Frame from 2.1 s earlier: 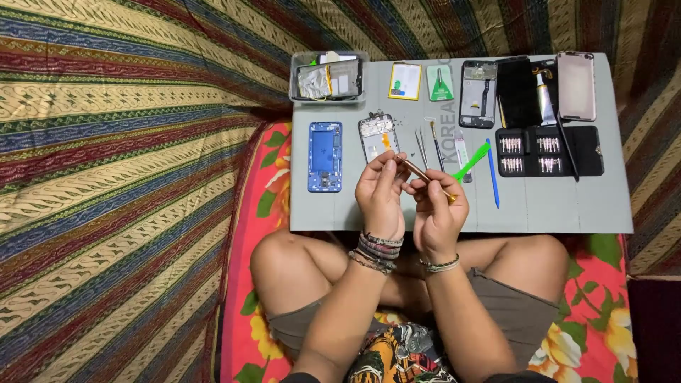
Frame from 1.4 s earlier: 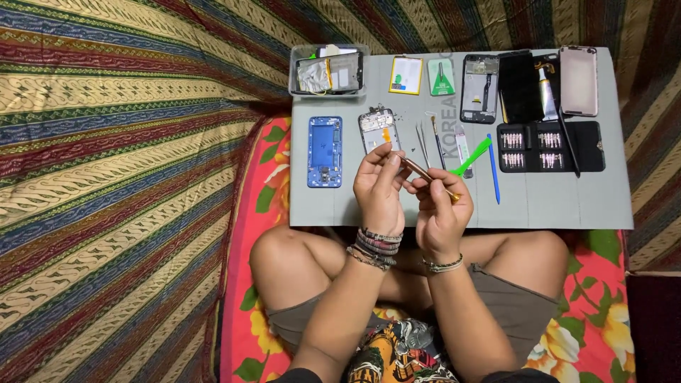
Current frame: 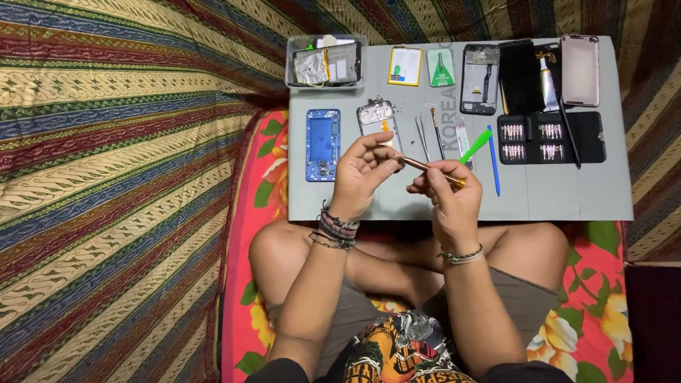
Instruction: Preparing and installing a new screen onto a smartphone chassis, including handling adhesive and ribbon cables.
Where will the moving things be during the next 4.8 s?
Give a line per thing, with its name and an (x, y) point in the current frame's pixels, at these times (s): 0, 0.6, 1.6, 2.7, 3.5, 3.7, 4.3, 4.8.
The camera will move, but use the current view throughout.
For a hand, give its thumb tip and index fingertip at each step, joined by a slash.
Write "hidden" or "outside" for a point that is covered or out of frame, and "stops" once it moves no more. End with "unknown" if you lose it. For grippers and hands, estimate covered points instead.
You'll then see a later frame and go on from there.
copper and gold precision screwdriver: (431, 171) (414, 183) (409, 180) hidden hidden hidden hidden hidden
left hand: (396, 162)/(390, 136) (380, 179)/(371, 170) (379, 177)/(370, 170) (373, 179)/(368, 170) (372, 179)/(366, 169) stops
right hand: (433, 169)/(431, 167) (408, 183)/(412, 181) (401, 179)/(407, 176) (384, 159)/(388, 151) (387, 162)/(394, 151) (385, 164)/(395, 152) (389, 160)/(393, 152) (389, 156)/(388, 152)

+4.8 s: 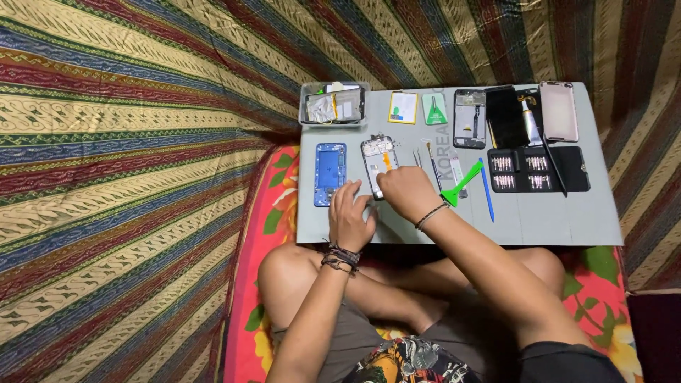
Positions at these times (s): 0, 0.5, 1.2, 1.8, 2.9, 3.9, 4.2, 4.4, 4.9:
copper and gold precision screwdriver: hidden (389, 195) (419, 174) (407, 181) (424, 200) (418, 203) stops
right hand: (392, 185)/(391, 182) (401, 188)/(399, 185) (417, 177)/(421, 174) (405, 182)/(410, 180) (423, 202)/(424, 199) (419, 204)/(418, 203) stops

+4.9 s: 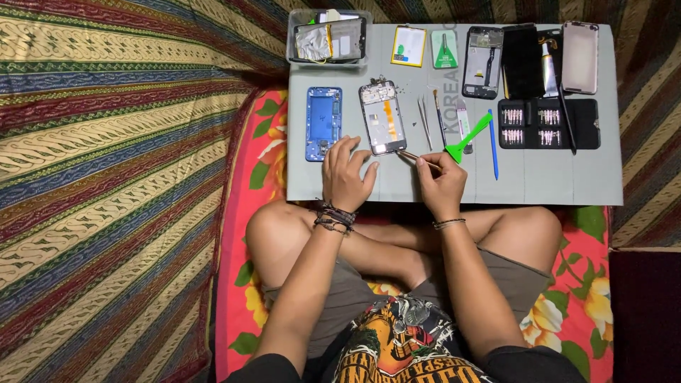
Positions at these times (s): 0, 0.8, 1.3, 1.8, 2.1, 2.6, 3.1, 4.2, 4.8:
copper and gold precision screwdriver: (420, 161) (419, 160) (429, 158) (420, 160) (419, 160) (405, 149) (404, 145) hidden hidden
left hand: (378, 162)/(369, 155) (392, 169)/(392, 149) (391, 166)/(389, 149) (388, 166)/(385, 148) (388, 165)/(384, 147) (387, 165)/(383, 147) (387, 164)/(380, 147) (379, 167)/(379, 147) (379, 167)/(378, 148)
right hand: (420, 160)/(421, 160) (419, 160)/(420, 159) (430, 158)/(428, 154) (420, 163)/(418, 158) (420, 163)/(417, 158) (415, 152)/(415, 146) (417, 146)/(416, 139) (408, 134)/(403, 124) (402, 134)/(397, 129)

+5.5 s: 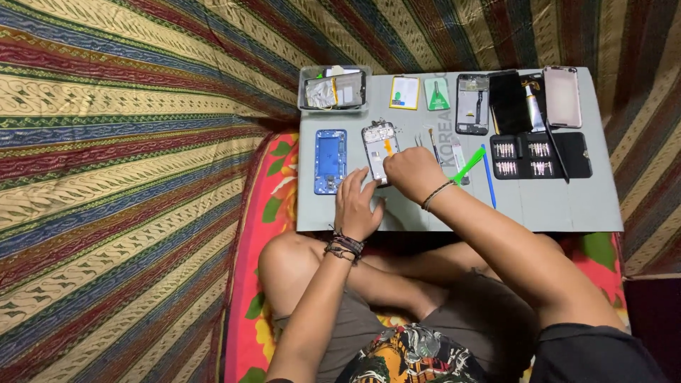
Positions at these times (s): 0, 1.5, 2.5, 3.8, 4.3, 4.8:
copper and gold precision screwdriver: hidden (406, 171) (424, 177) (439, 199) (446, 191) (440, 172)
left hand: (382, 200)/(379, 182) (386, 197)/(379, 183) (388, 183)/(388, 172) (410, 178)/(422, 174) (420, 187)/(427, 172) (388, 184)/(389, 168)
right hand: (402, 168)/(400, 168) (409, 178)/(409, 164) (425, 185)/(422, 170) (450, 214)/(441, 199) (457, 204)/(445, 196) (438, 171)/(441, 168)

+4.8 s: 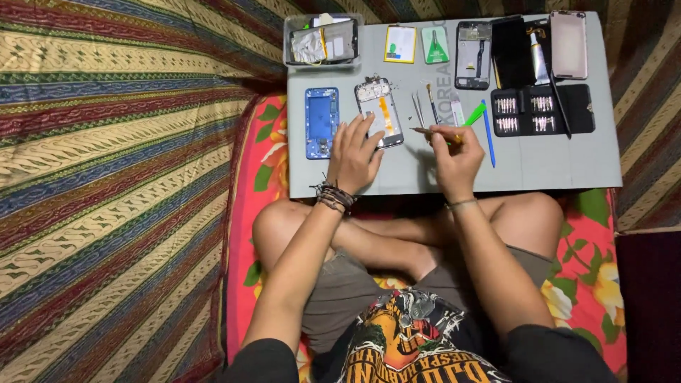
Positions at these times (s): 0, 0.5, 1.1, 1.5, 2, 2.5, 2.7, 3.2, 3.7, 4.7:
copper and gold precision screwdriver: (437, 134) (420, 125) (405, 127) hidden hidden hidden hidden hidden hidden (408, 135)
left hand: (382, 149)/(383, 132) (378, 151)/(377, 133) (377, 150)/(376, 136) (377, 152)/(375, 138) (375, 152)/(372, 137) (376, 152)/(372, 137) (377, 151)/(374, 137) (377, 151)/(374, 136) (377, 151)/(374, 136) (375, 148)/(369, 139)
right hand: (435, 133)/(438, 131) (417, 126)/(420, 118) (410, 132)/(415, 121) (401, 124)/(416, 125) (411, 123)/(414, 113) (410, 120)/(409, 115) (405, 125)/(404, 115) (403, 126)/(411, 121) (403, 124)/(407, 123) (406, 138)/(409, 127)

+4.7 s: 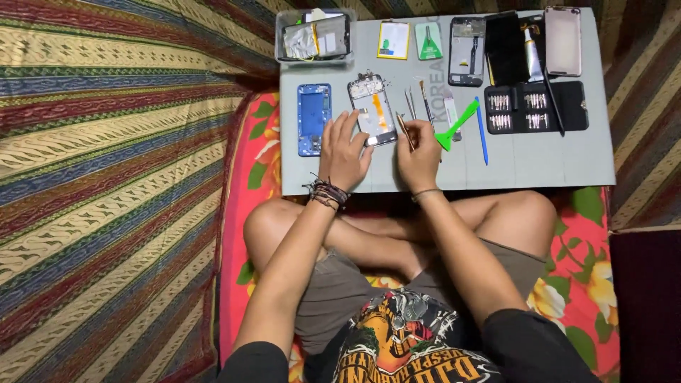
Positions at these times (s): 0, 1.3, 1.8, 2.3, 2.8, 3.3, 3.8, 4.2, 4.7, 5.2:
copper and gold precision screwdriver: (405, 133) (404, 120) (408, 123) (410, 125) (413, 124) (420, 129) (420, 144) (420, 151) stops
left hand: (372, 146)/(366, 137) (369, 145)/(364, 135) (380, 118)/(374, 106) (386, 110)/(387, 107) (381, 100)/(380, 94) (382, 115)/(381, 107) (394, 127)/(398, 115) (391, 128)/(395, 121) (390, 130)/(395, 128) (389, 135)/(394, 132)
right hand: (403, 136)/(407, 125) (399, 122)/(397, 116) (405, 125)/(403, 116) (405, 127)/(404, 118) (409, 124)/(408, 116) (419, 128)/(419, 119) (420, 147)/(422, 138) (418, 151)/(419, 142) (425, 149)/(421, 142) (430, 146)/(424, 141)

